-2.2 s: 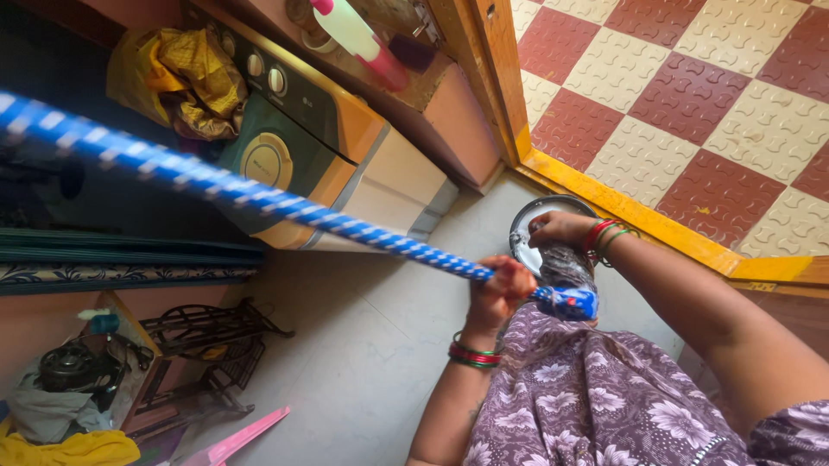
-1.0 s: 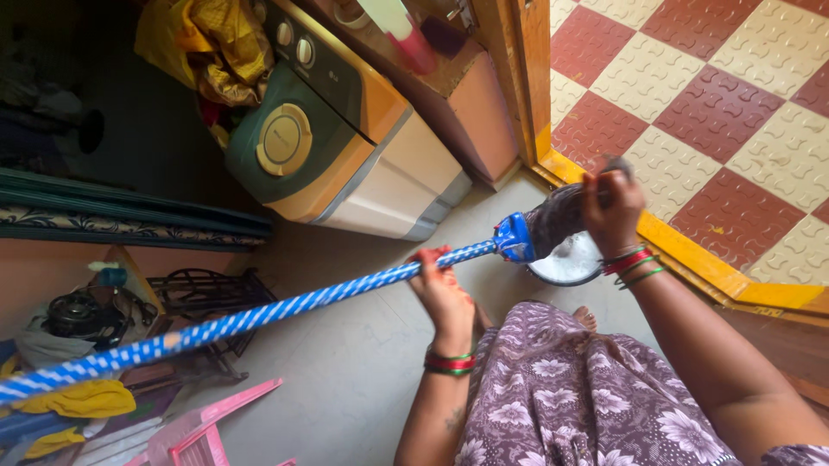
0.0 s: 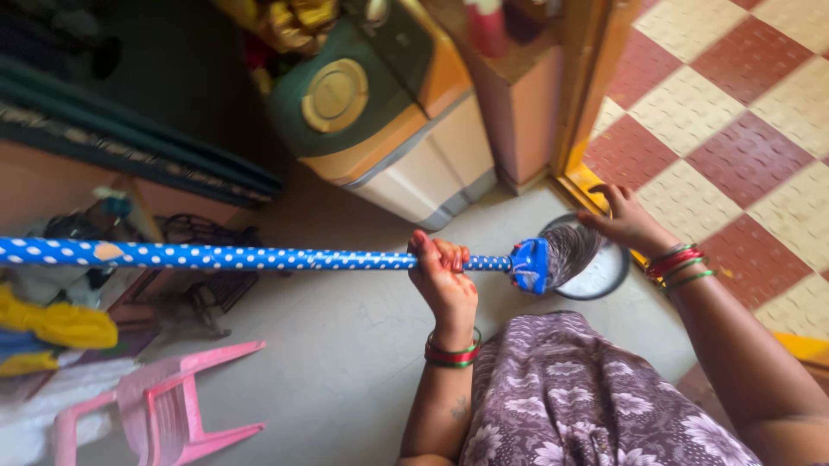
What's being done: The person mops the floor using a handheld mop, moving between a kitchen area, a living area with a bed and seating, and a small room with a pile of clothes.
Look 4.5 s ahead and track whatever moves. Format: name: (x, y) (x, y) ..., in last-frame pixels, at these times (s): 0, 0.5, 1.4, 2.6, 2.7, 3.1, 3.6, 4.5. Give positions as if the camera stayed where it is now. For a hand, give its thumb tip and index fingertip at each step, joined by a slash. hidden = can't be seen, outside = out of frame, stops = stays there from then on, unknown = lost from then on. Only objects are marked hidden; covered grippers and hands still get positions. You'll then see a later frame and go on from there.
blue polka-dot string mop: (356, 260) (332, 262) (167, 439) outside outside outside outside outside
left hand: (417, 235)/(434, 257) (361, 271)/(369, 269) outside outside outside outside outside outside
right hand: (582, 212)/(589, 191) (328, 295)/(299, 261) (214, 456)/(218, 452) outside outside outside outside outside

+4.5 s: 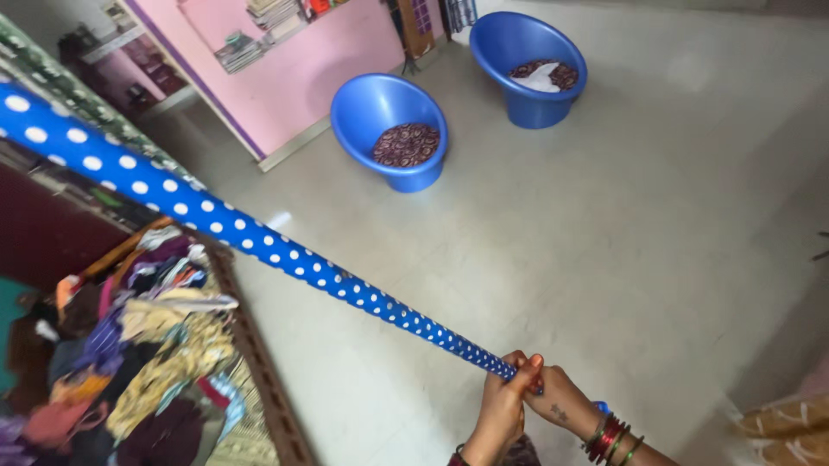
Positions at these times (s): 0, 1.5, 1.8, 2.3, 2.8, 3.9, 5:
blue polka-dot string mop: (466, 351) (588, 6) outside outside outside outside outside
left hand: (537, 357)/(530, 376) outside outside outside outside outside outside
right hand: (520, 381)/(531, 386) (611, 42)/(615, 54) (627, 13)/(630, 23) outside outside outside outside

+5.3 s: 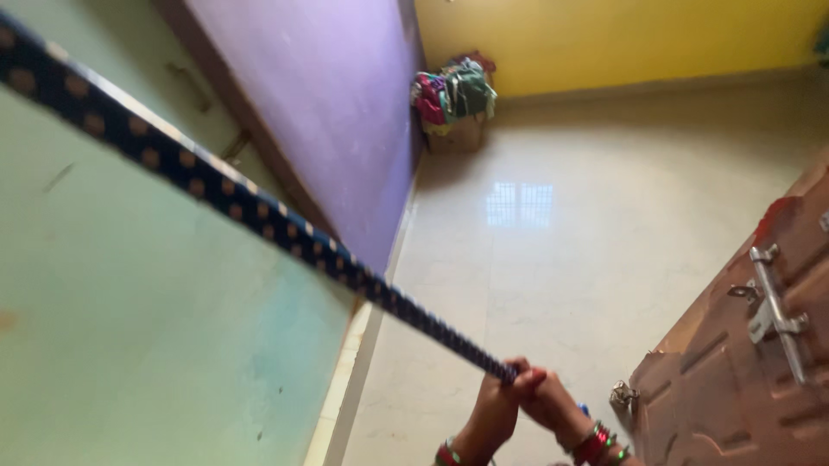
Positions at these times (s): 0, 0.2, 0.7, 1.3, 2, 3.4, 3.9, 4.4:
blue polka-dot string mop: (469, 352) (497, 283) (511, 166) (542, 65) (607, 8) (558, 1) outside outside
left hand: (539, 375)/(528, 391) (556, 282)/(547, 298) (554, 152)/(551, 161) (577, 43)/(571, 49) outside outside outside outside
right hand: (511, 389)/(511, 388) (530, 311)/(530, 307) (537, 194)/(544, 198) (573, 100)/(573, 99) (610, 36)/(616, 32) (548, 44)/(551, 45) (668, 35)/(670, 31) (641, 26)/(645, 26)

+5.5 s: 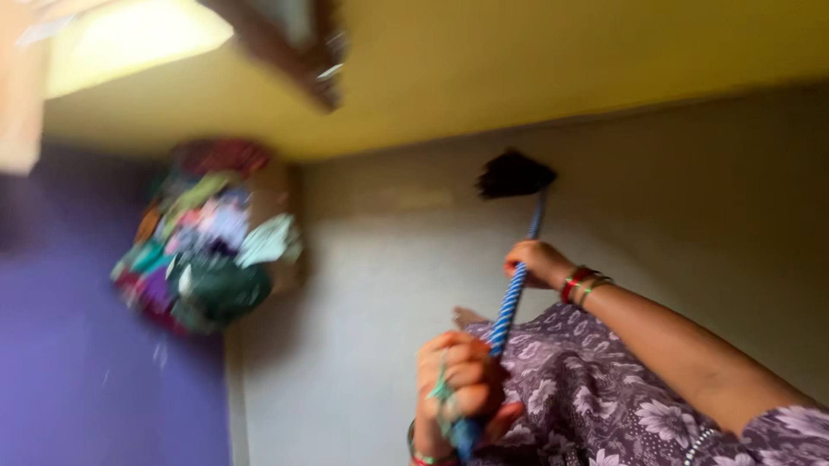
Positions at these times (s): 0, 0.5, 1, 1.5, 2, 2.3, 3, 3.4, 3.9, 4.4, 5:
blue polka-dot string mop: (518, 278) (816, 240) (542, 336) (362, 404) (574, 403) (810, 392) outside outside outside outside outside
left hand: (531, 402)/(492, 403) outside/(799, 316) outside outside outside outside outside outside outside outside outside
right hand: (513, 273)/(517, 273) (803, 261)/(792, 221) (511, 323)/(529, 319) (367, 390)/(376, 377) (556, 374)/(558, 372) (777, 343)/(771, 347) (496, 458)/(509, 457) outside outside outside outside

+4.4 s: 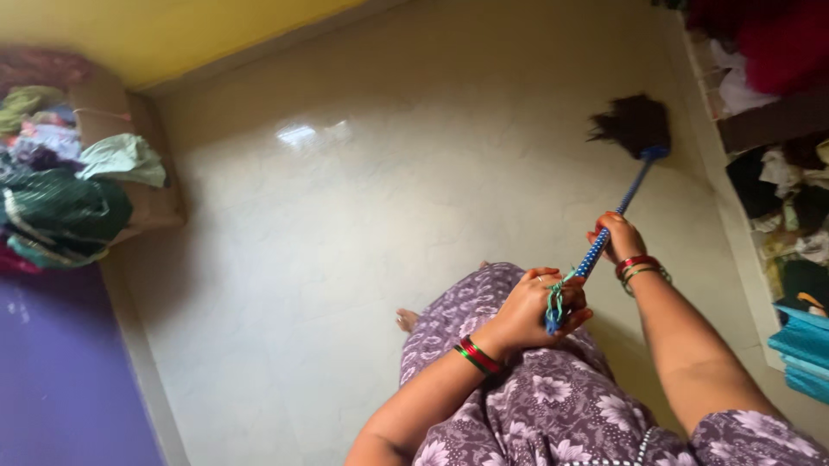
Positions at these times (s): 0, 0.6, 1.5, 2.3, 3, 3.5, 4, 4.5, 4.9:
blue polka-dot string mop: (600, 242) (282, 448) (469, 423) outside outside outside outside outside outside
left hand: (582, 317)/(574, 309) outside outside outside outside outside outside outside outside
right hand: (583, 229)/(594, 230) (307, 416)/(319, 406) (471, 376)/(473, 375) (507, 396)/(515, 396) outside (168, 426)/(175, 421) (61, 423)/(60, 418) (103, 362)/(109, 356) (96, 400)/(106, 398)

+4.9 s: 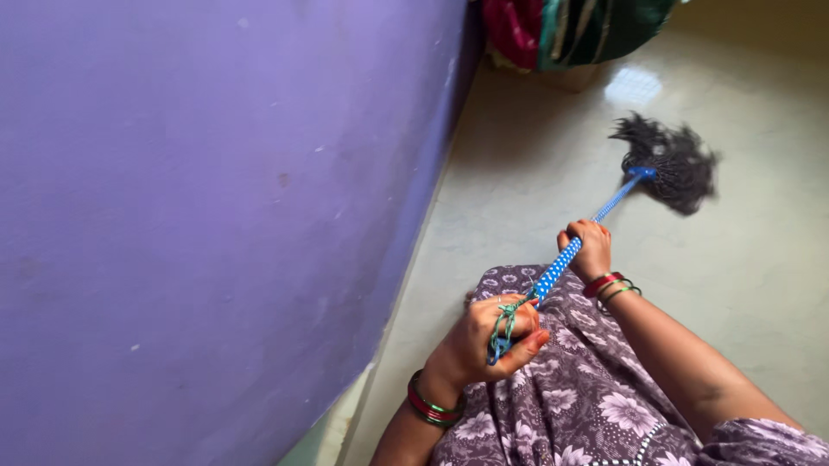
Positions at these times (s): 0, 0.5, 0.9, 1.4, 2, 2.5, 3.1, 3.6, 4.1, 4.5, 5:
blue polka-dot string mop: (569, 252) (423, 270) (519, 383) (710, 458) (521, 412) outside outside outside outside outside outside
left hand: (545, 338)/(529, 339) (419, 392)/(396, 403) outside outside outside outside outside outside outside outside outside
right hand: (561, 237)/(570, 242) (423, 252)/(433, 252) (503, 355)/(511, 350) (668, 392)/(676, 404) (495, 354)/(502, 350) (514, 426)/(521, 422) (526, 412)/(535, 422) outside outside outside outside

